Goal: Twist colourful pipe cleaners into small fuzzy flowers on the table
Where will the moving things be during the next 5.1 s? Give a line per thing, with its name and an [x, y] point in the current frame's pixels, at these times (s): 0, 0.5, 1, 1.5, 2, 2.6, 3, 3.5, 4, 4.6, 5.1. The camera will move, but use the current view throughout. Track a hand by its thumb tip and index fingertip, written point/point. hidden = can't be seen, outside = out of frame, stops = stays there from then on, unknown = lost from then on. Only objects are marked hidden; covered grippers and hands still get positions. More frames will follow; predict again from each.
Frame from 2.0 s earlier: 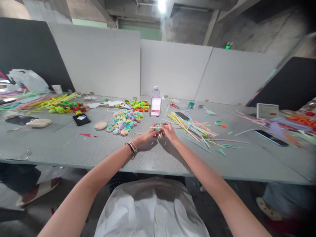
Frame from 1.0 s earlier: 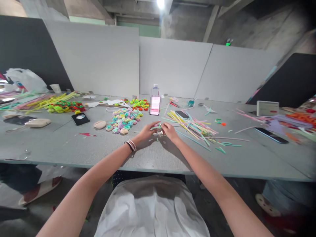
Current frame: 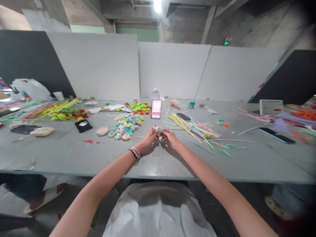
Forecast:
right hand: [161, 131]/[162, 133] [161, 131]/[162, 134] [160, 132]/[161, 134] [161, 135]/[161, 137] [161, 129]/[161, 136] [162, 132]/[164, 136] [161, 135]/[161, 140] [162, 134]/[161, 138] [162, 132]/[163, 138] [161, 135]/[161, 137] [163, 131]/[162, 131]

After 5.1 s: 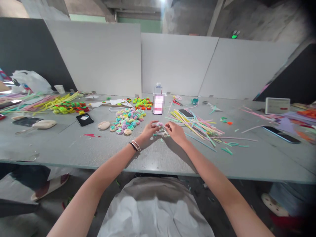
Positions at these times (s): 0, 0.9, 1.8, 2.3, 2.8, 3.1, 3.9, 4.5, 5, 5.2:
left hand: [162, 128]/[160, 122] [160, 123]/[160, 127] [161, 125]/[160, 130] [160, 123]/[157, 122] [163, 126]/[161, 124] [164, 127]/[162, 124] [162, 127]/[161, 124] [162, 126]/[160, 124] [162, 125]/[165, 123] [162, 125]/[165, 123]
right hand: [165, 127]/[164, 127] [162, 131]/[158, 130] [161, 132]/[158, 133] [161, 131]/[159, 128] [164, 127]/[162, 126] [165, 125]/[167, 123] [163, 128]/[159, 125] stops

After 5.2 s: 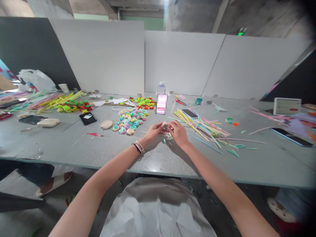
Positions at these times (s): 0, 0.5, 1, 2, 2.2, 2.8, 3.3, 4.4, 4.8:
right hand: [168, 127]/[165, 125] [168, 126]/[166, 125] [169, 126]/[167, 126] [169, 124]/[169, 125] [169, 123]/[169, 125] [167, 126]/[167, 127] [166, 129]/[167, 132] stops

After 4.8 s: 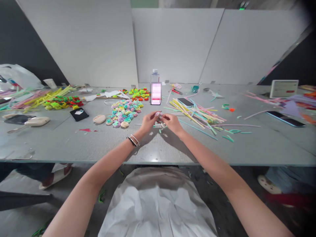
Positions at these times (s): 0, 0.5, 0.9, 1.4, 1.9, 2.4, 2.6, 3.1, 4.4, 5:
left hand: [161, 114]/[161, 113] [159, 113]/[160, 113] [160, 114]/[161, 112] [161, 115]/[162, 115] [160, 114]/[161, 114] [160, 114]/[162, 113] [160, 114]/[162, 113] [161, 118]/[162, 117] [159, 113]/[163, 116] [157, 111]/[156, 119]
right hand: [160, 117]/[161, 121] [159, 116]/[160, 122] [159, 116]/[161, 120] [160, 120]/[163, 123] [161, 118]/[160, 124] [161, 117]/[162, 120] [160, 119]/[162, 120] [164, 121]/[163, 123] [159, 120]/[159, 109] [160, 119]/[157, 110]

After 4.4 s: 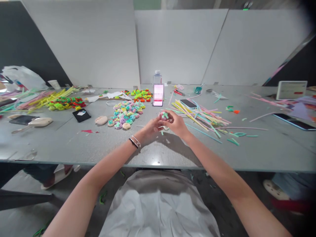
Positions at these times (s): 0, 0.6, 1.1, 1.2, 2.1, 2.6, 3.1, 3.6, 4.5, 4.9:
left hand: [161, 116]/[166, 119] [159, 114]/[158, 122] [161, 116]/[161, 121] [161, 116]/[162, 121] [162, 116]/[163, 121] [163, 117]/[164, 121] [162, 116]/[167, 120] [166, 121]/[167, 122] [163, 120]/[166, 123] [160, 117]/[164, 120]
right hand: [161, 122]/[161, 112] [162, 122]/[159, 112] [165, 116]/[163, 112] [164, 116]/[163, 112] [163, 119]/[163, 114] [164, 119]/[163, 112] [163, 120]/[163, 114] [163, 123]/[163, 117] [162, 123]/[160, 119] [162, 121]/[160, 118]

